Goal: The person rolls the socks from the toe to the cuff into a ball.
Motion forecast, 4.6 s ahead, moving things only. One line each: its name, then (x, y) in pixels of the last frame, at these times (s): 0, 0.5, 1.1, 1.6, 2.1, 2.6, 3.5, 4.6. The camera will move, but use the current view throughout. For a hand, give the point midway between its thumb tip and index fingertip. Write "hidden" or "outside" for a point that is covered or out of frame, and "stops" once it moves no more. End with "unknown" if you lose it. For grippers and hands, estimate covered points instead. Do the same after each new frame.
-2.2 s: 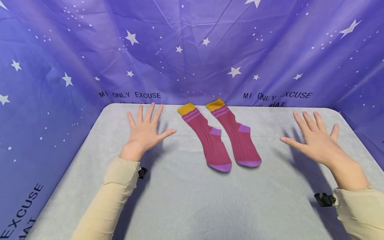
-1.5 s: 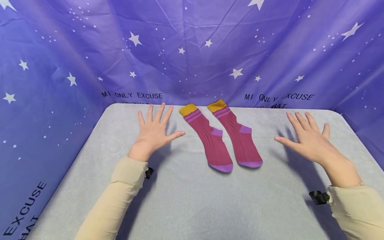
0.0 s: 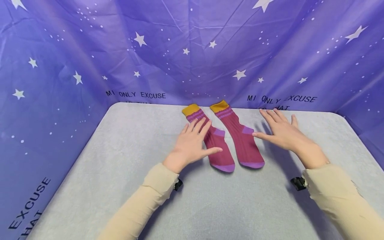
magenta sock with yellow cuff: (241, 135) (241, 135) (241, 135) (241, 135) (240, 135) (237, 134) (215, 133) (212, 139)
left hand: (218, 135) (230, 142) (242, 149) (241, 157) (242, 160) (235, 149) (225, 158) (213, 162)
right hand: (260, 121) (252, 118) (243, 113) (238, 114) (230, 115) (228, 107) (208, 105) (216, 126)

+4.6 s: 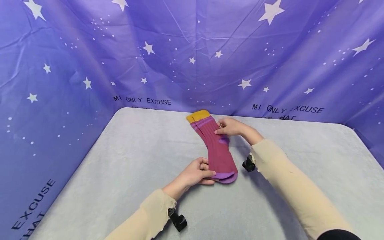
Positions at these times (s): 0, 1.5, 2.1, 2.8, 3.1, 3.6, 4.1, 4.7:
magenta sock with yellow cuff: (200, 132) (213, 146) (217, 148) (215, 148) (215, 147) (212, 149) stops
left hand: (217, 170) (194, 119) (209, 146) (221, 177) (221, 173) (214, 173) (213, 171) (216, 171)
right hand: (220, 133) (231, 177) (236, 184) (237, 178) (237, 175) (231, 177) (233, 174) (233, 173)

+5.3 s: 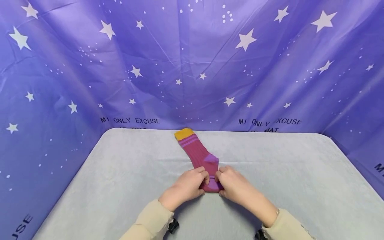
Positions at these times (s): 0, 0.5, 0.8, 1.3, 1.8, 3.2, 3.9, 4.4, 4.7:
magenta sock with yellow cuff: (202, 161) (201, 159) (201, 159) (198, 169) stops
magenta sock with yellow cuff: (201, 162) (200, 160) (201, 161) (198, 171) stops
left hand: (207, 189) (207, 184) (204, 185) (198, 190) (197, 191) (196, 192) (196, 188) (195, 185) (197, 188)
right hand: (223, 188) (222, 186) (219, 186) (214, 191) (218, 193) (214, 192) (216, 187) (215, 184) (214, 187)

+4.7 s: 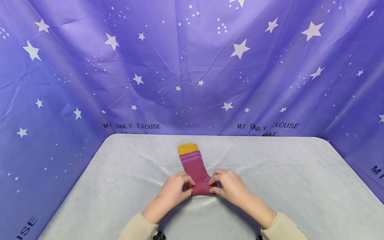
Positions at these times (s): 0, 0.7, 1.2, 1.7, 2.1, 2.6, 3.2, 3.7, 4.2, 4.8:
magenta sock with yellow cuff: (197, 173) (197, 172) (194, 169) (192, 176) (192, 174) (191, 173) (191, 170) (192, 166) stops
magenta sock with yellow cuff: (197, 175) (197, 173) (194, 170) (192, 177) (192, 176) (191, 174) (191, 172) (192, 167) (192, 164) (192, 164)
left hand: (196, 190) (196, 186) (193, 182) (187, 184) (187, 181) (189, 182) (189, 176) (187, 168) (186, 164) (190, 170)
right hand: (212, 189) (211, 189) (208, 179) (204, 184) (205, 180) (202, 181) (202, 176) (205, 169) (205, 162) (202, 167)

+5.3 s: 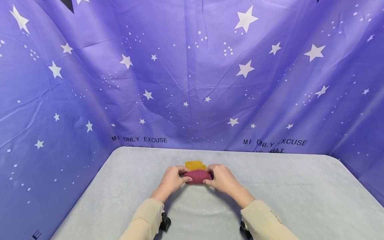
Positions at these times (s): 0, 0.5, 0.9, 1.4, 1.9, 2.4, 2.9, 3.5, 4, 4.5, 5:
magenta sock with yellow cuff: (197, 175) (197, 172) (197, 170) (199, 168) (197, 166) (196, 165) (196, 165) (198, 164) (209, 166) (211, 168) (212, 168)
magenta sock with yellow cuff: (197, 176) (197, 172) (197, 170) (199, 168) (197, 166) (196, 165) (196, 165) (198, 164) (209, 166) (211, 168) (212, 168)
left hand: (194, 177) (192, 172) (191, 170) (196, 169) (195, 164) (195, 164) (195, 162) (197, 160) (213, 166) stops
right hand: (207, 179) (207, 172) (208, 167) (208, 166) (206, 162) (205, 169) (205, 168) (208, 166) (218, 166) (223, 163) (224, 171)

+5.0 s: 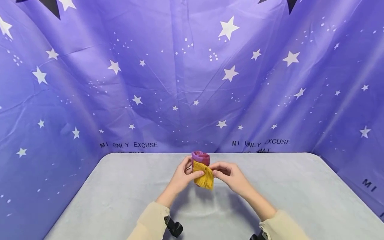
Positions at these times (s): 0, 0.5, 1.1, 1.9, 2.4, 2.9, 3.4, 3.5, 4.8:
magenta sock with yellow cuff: (202, 169) (202, 173) (203, 183) (207, 188) (202, 181) stops
magenta sock with yellow cuff: (202, 169) (202, 173) (203, 183) (207, 188) (202, 181) stops
left hand: (204, 165) (204, 170) (206, 182) (210, 187) (206, 181) (204, 182) (202, 177) stops
right hand: (213, 171) (216, 169) (213, 172) (219, 175) (215, 177) (213, 174) (207, 179) stops

